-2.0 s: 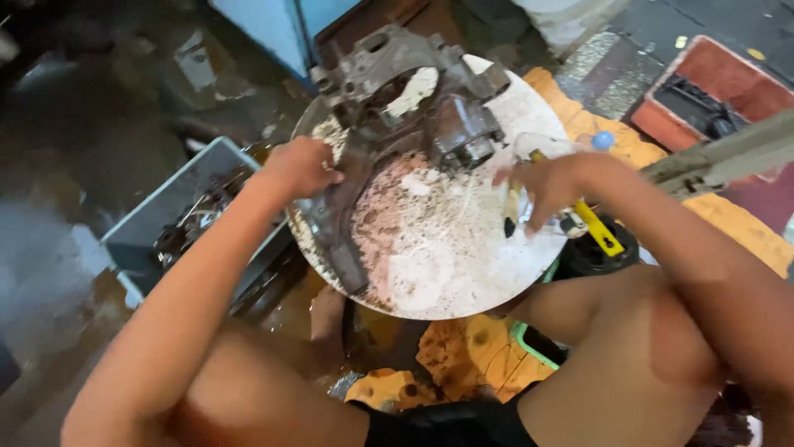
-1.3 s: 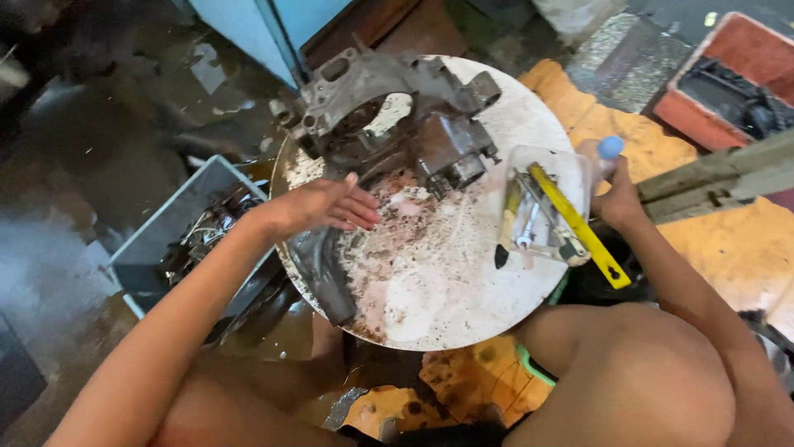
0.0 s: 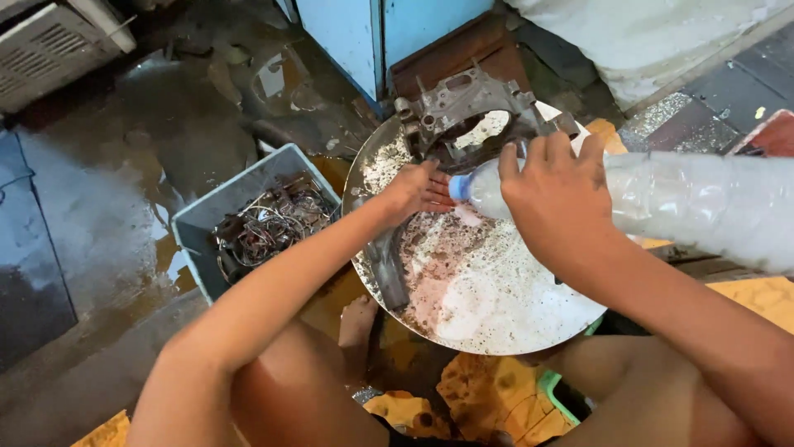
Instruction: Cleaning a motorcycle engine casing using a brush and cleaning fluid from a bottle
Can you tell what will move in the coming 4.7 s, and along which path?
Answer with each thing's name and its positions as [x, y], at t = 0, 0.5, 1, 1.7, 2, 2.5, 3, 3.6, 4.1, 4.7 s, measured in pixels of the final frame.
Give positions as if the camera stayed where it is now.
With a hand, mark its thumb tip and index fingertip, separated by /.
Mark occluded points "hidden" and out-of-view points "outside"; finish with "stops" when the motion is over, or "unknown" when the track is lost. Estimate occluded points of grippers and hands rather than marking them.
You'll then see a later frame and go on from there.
clear plastic bottle with blue cap: [651, 196] [645, 184] [654, 228] [657, 221] [679, 200] [680, 221] [781, 189] outside [717, 197] [690, 184]
grey metal engine casing: [457, 147] [457, 147] [457, 147] [457, 147] [457, 147] [457, 163] stops
left hand: [437, 160]/[452, 184] [439, 167]/[447, 180] [442, 202]/[442, 202] [440, 178]/[442, 193] [439, 175]/[430, 201] [411, 200]/[405, 203] [405, 199]/[394, 198] [405, 200]/[391, 192] [409, 199]/[384, 198] [413, 202]/[387, 202]
right hand: [558, 191]/[533, 162] [542, 172]/[536, 175] [550, 197]/[545, 203] [560, 200]/[556, 202] [602, 184]/[595, 183] [593, 192]/[591, 199] [685, 166]/[687, 156] [697, 176]/[706, 163] [626, 177]/[605, 166] [605, 165]/[584, 140]

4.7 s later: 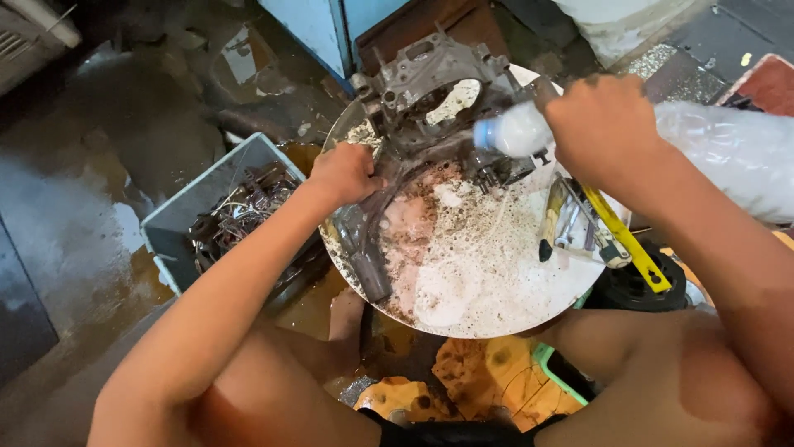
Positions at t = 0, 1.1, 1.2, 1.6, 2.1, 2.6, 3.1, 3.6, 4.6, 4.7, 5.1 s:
clear plastic bottle with blue cap: [676, 143] [778, 132] [769, 148] [780, 143] [676, 161] [620, 189] [584, 195] [608, 154] [677, 140] [695, 128] [777, 118]
left hand: [386, 185]/[357, 187] [386, 185]/[365, 179] [387, 184]/[366, 173] [386, 185]/[361, 178] [387, 186]/[356, 181] [378, 189]/[366, 178] [374, 195]/[364, 183] [375, 200]/[350, 198] [373, 205]/[354, 189] [374, 206]/[354, 190] [382, 196]/[358, 186]
right hand: [585, 129]/[561, 103] [680, 118]/[687, 105] [669, 138]/[670, 129] [704, 141]/[699, 129] [590, 149]/[571, 145] [521, 192]/[521, 190] [488, 198]/[496, 206] [531, 151]/[528, 152] [600, 133]/[589, 125] [625, 111]/[594, 110] [780, 112]/outside

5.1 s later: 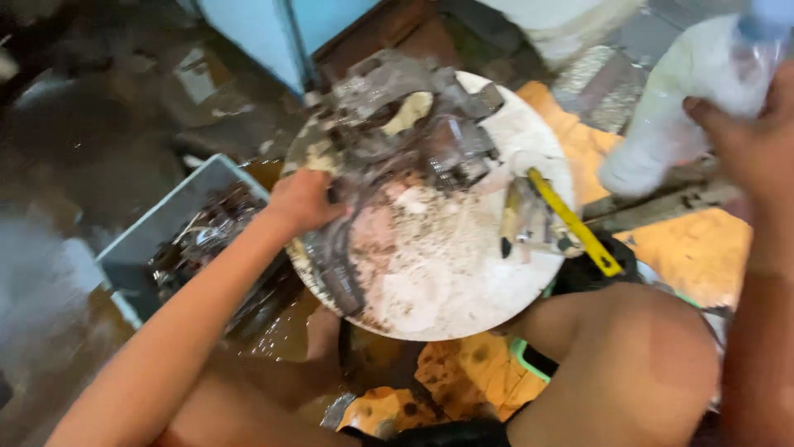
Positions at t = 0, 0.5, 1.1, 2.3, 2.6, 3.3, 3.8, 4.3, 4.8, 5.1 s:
clear plastic bottle with blue cap: [689, 109] [612, 185] [588, 210] [592, 203] stops
paintbrush with black-tipped handle: [510, 220] [510, 220] [510, 220] [506, 174] [414, 157] [420, 129] [408, 145] [399, 163] [404, 159] [407, 159]
left hand: [347, 209]/[322, 202] [356, 214]/[332, 194] [356, 206]/[329, 190] [351, 217]/[329, 200] [351, 217]/[330, 201] [354, 221]/[329, 204] stops
right hand: [693, 103]/[740, 69] [615, 197]/[651, 178] [579, 235]/[608, 204] [490, 191]/[492, 181] [406, 167]/[395, 165] [414, 139]/[407, 142] [398, 143]/[383, 148] [399, 175]/[404, 170] [401, 171]/[389, 158] [401, 169]/[394, 159]

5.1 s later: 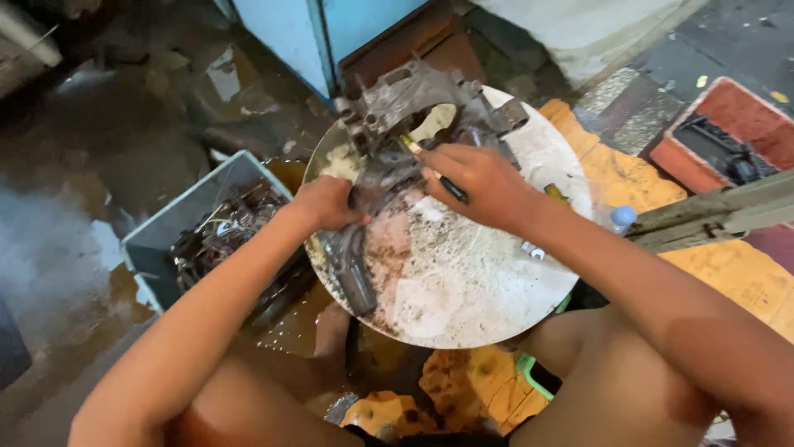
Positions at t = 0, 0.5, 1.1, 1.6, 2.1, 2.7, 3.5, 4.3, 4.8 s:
paintbrush with black-tipped handle: [429, 166] [447, 161] [447, 155] [452, 140] [457, 139] [448, 173] [457, 172] [443, 176] [440, 184]
left hand: [374, 222]/[345, 201] [371, 224]/[344, 205] [374, 224]/[346, 203] [372, 224]/[346, 206] [371, 223]/[347, 208] [375, 224]/[347, 205] [372, 225]/[346, 206] [372, 225]/[346, 204] [366, 236]/[345, 205]
right hand: [423, 176]/[416, 166] [444, 171]/[448, 159] [449, 185]/[452, 172] [446, 172]/[448, 151] [450, 168]/[453, 148] [440, 194]/[451, 190] [481, 201]/[462, 192] [458, 211]/[444, 204] [450, 217]/[448, 215]

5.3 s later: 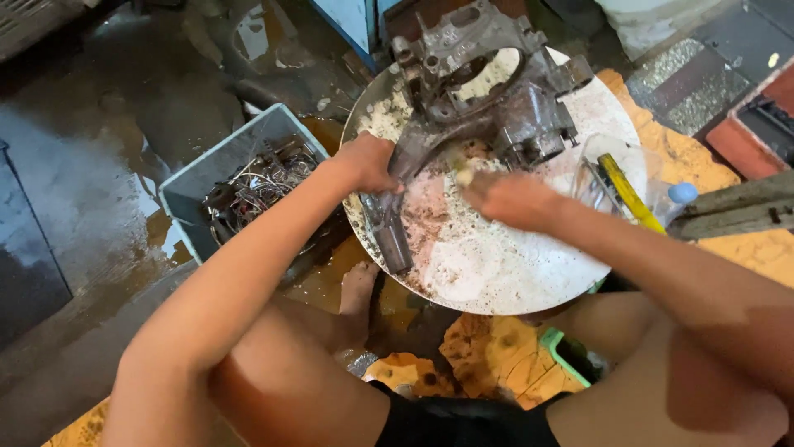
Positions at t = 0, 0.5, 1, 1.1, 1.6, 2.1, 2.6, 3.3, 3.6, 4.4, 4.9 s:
paintbrush with black-tipped handle: [466, 179] [438, 195] [465, 168] [433, 208] [423, 231] [461, 162] [451, 179] [481, 174] [483, 175] [540, 105] [583, 123]
right hand: [490, 196]/[483, 195] [463, 217]/[454, 213] [486, 195]/[475, 188] [460, 229]/[451, 226] [456, 248]/[443, 248] [476, 184]/[473, 171] [461, 204]/[460, 202] [477, 193]/[478, 196] [479, 193]/[481, 195] [547, 120]/[544, 125] [578, 131]/[566, 143]

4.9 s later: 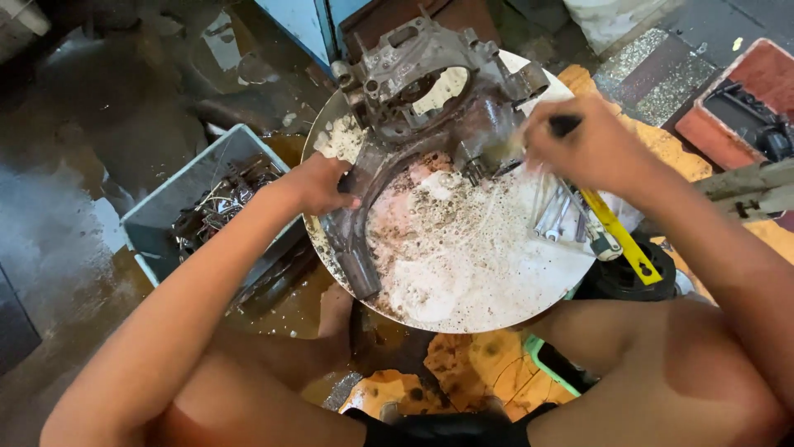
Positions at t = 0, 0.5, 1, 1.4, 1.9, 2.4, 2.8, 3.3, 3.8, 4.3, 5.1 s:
paintbrush with black-tipped handle: [533, 137] [553, 109] [528, 113] [538, 84] [519, 110] [518, 103] [386, 205] [441, 183] [379, 219] [414, 199] [415, 228]
left hand: [364, 205]/[349, 175] [364, 212]/[346, 176] [365, 204]/[350, 173] [364, 204]/[349, 175] [367, 201]/[350, 171] [349, 165]/[355, 163] [328, 171]/[322, 166] [319, 170]/[313, 171] [317, 174]/[319, 169] [318, 185]/[315, 186] [319, 185]/[314, 186]
right hand: [529, 145]/[519, 158] [544, 112]/[546, 123] [519, 127]/[516, 129] [534, 94]/[541, 92] [512, 134]/[516, 125] [500, 139]/[509, 131] [391, 207]/[385, 210] [465, 182]/[439, 187] [375, 221]/[367, 224] [414, 210]/[412, 193] [420, 230]/[409, 225]

